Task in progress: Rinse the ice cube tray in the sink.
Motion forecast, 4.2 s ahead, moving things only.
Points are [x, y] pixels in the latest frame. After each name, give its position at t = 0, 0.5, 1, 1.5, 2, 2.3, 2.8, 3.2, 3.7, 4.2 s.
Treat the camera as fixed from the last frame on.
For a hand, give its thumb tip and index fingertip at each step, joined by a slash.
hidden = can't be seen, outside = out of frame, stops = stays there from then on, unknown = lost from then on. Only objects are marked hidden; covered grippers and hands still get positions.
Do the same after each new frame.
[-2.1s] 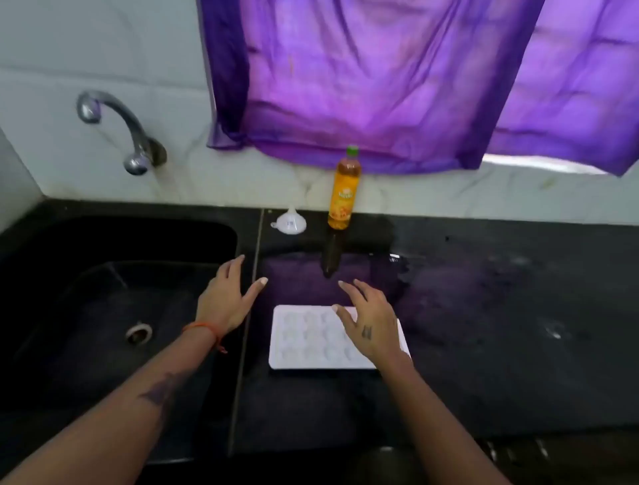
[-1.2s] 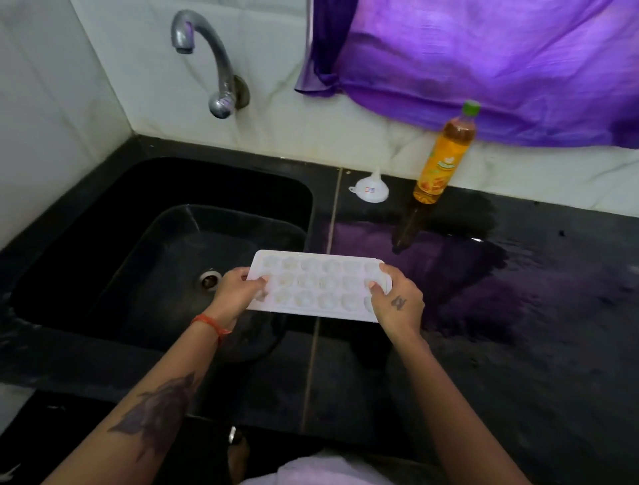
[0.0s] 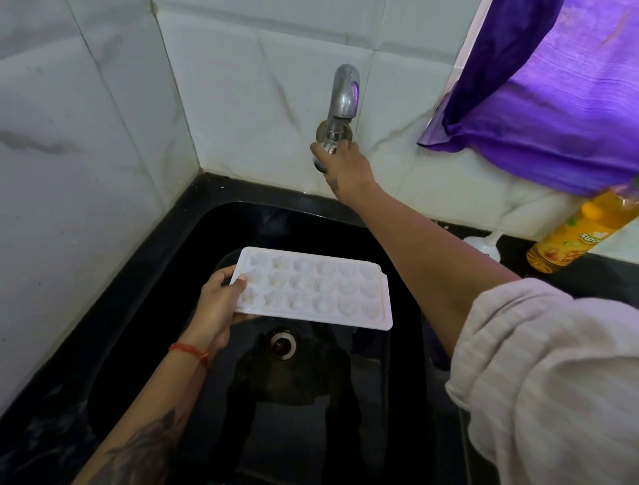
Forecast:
white ice cube tray: [312, 288] [309, 315] [321, 271] [339, 262] [308, 264] [339, 262] [283, 259] [322, 268] [353, 265] [329, 250]
left hand: [243, 275]/[245, 267] [241, 298]/[244, 287] [237, 258]/[260, 259] [263, 266]/[272, 245] [254, 293]/[259, 293] [269, 263]/[271, 247] [198, 254]/[215, 266] [238, 244]/[261, 257] [277, 266]/[285, 253] [261, 278]/[267, 265]
right hand: [336, 172]/[318, 144] [362, 304]/[370, 321] [391, 289]/[381, 266] [396, 286]/[411, 256] [355, 248]/[353, 222] [396, 288]/[398, 266] [343, 269]/[353, 229] [410, 246]/[395, 251] [413, 287]/[422, 259] [388, 251]/[393, 215]

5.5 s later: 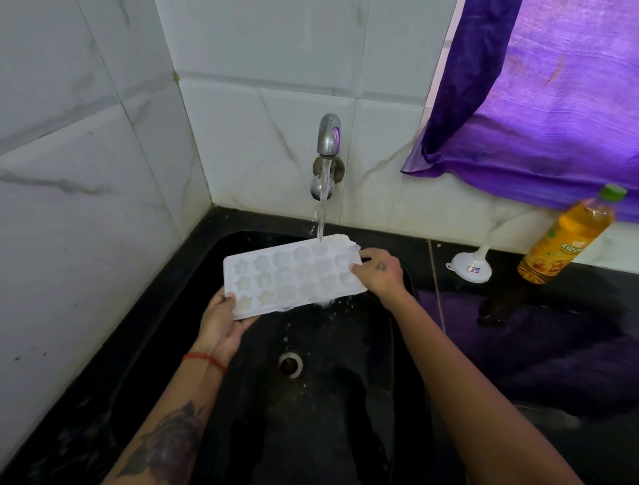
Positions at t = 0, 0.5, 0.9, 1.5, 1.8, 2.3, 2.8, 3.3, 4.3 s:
white ice cube tray: [294, 276] [333, 282] [328, 287] [323, 305] [334, 316] [339, 319] [376, 338] [391, 321] [333, 339]
left hand: [233, 293]/[239, 280] [289, 294]/[293, 286] [280, 295]/[284, 287] [261, 314]/[269, 306] [279, 356]/[283, 348] [284, 364]/[288, 338] [299, 380]/[290, 339] [305, 376]/[284, 334] [281, 369]/[264, 327]
right hand: [354, 266]/[351, 261] [317, 193]/[324, 208] [315, 176]/[317, 185] [370, 309]/[373, 310] [374, 295]/[380, 285] [382, 303]/[383, 291] [435, 319]/[432, 309] [498, 320]/[474, 294] [398, 348]/[393, 322]

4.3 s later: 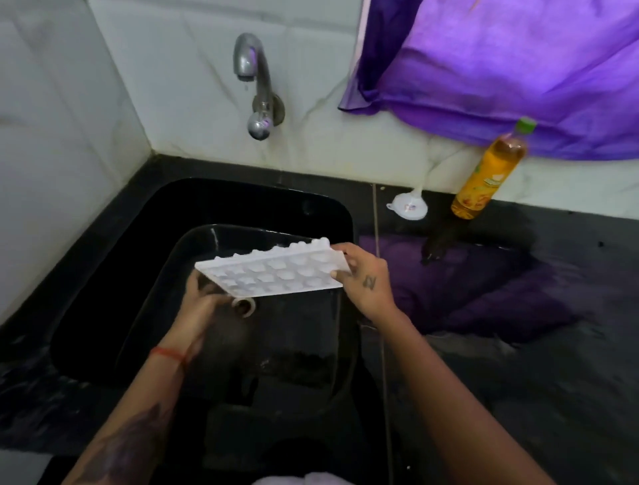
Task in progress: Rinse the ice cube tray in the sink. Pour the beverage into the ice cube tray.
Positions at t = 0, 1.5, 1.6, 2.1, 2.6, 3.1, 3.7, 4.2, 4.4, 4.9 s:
white ice cube tray: [275, 270] [509, 348] stops
orange beverage bottle: [490, 172] [490, 172] [490, 172] [502, 181] [560, 250] [570, 267] stops
green bottle cap: [525, 125] [525, 125] [525, 125] [534, 135] [618, 199] [634, 221] outside outside outside outside
left hand: [229, 302]/[212, 266] [496, 281]/[486, 255] [497, 282]/[484, 249] [484, 290]/[465, 254] [549, 272]/[532, 228] [590, 274]/[556, 220] [617, 258]/[581, 221] [613, 259]/[573, 218] [617, 262]/[582, 220] [613, 262]/[578, 219]
right hand: [334, 275]/[329, 252] [546, 274]/[550, 258] [522, 238]/[538, 216] [488, 178]/[518, 163] [546, 249]/[574, 222] [608, 241]/[617, 210] [616, 220]/[598, 211] [609, 219]/[585, 201] [605, 213]/[601, 208] [610, 216]/[591, 207]

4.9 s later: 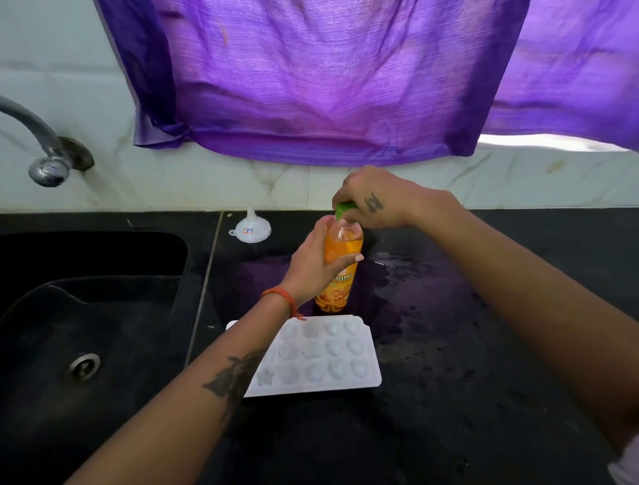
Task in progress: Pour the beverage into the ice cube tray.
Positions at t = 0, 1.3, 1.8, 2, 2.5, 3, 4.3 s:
orange beverage bottle: [338, 266] [337, 265] [337, 261] [339, 260] [337, 263] [331, 252] [337, 258]
green bottle cap: [344, 210] [343, 208] [379, 276] [369, 305] [365, 312] stops
small white funnel: [252, 228] [252, 228] [252, 228] [252, 228] [252, 228] [256, 226] [262, 317]
left hand: [360, 252]/[336, 217] [359, 254]/[336, 216] [337, 272]/[322, 236] [327, 284]/[319, 258] [273, 236]/[264, 212] [257, 214]/[252, 209] [236, 324]/[234, 331]
right hand: [337, 211]/[333, 204] [335, 214]/[330, 204] [371, 289]/[370, 271] [362, 313]/[361, 297] [320, 245]/[352, 205] [315, 241]/[341, 211] [285, 304]/[280, 310]

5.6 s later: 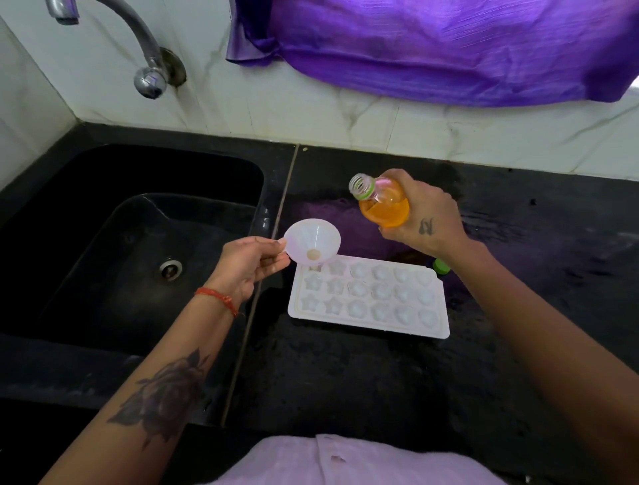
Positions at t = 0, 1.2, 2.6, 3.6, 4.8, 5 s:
orange beverage bottle: [390, 204] [382, 216] [413, 228] [452, 236] [476, 237] [473, 238]
small white funnel: [312, 242] [312, 239] [343, 243] [377, 248] [408, 250] [409, 249]
left hand: [286, 244]/[282, 245] [285, 240]/[282, 241] [311, 241]/[309, 243] [342, 245]/[339, 246] [364, 245]/[361, 246] [363, 245]/[362, 246]
right hand: [375, 227]/[384, 177] [366, 234]/[365, 186] [393, 240]/[389, 196] [430, 250]/[420, 203] [446, 254]/[440, 204] [444, 258]/[443, 203]

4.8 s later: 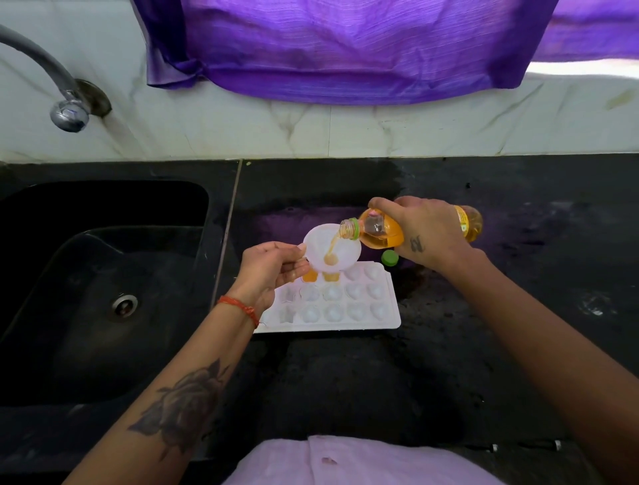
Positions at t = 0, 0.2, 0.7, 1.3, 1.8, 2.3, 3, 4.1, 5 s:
orange beverage bottle: [411, 226] [408, 227] [423, 228] [437, 229] [437, 226] [461, 229] [454, 229] [332, 245] [343, 242]
small white funnel: [332, 248] [332, 247] [349, 246] [356, 247] [364, 242] [379, 248] [381, 244] [254, 275] [254, 275]
left hand: [306, 250]/[303, 250] [304, 250]/[303, 250] [323, 248]/[319, 250] [331, 247]/[328, 249] [338, 242]/[336, 243] [353, 248]/[350, 250] [354, 245]/[353, 245] [225, 283]/[221, 286] [226, 283]/[224, 285]
right hand: [387, 245]/[372, 200] [385, 250]/[374, 198] [399, 240]/[391, 199] [416, 239]/[399, 200] [414, 237]/[408, 192] [441, 240]/[424, 200] [430, 237]/[425, 196] [321, 273]/[300, 220] [327, 251]/[298, 217]

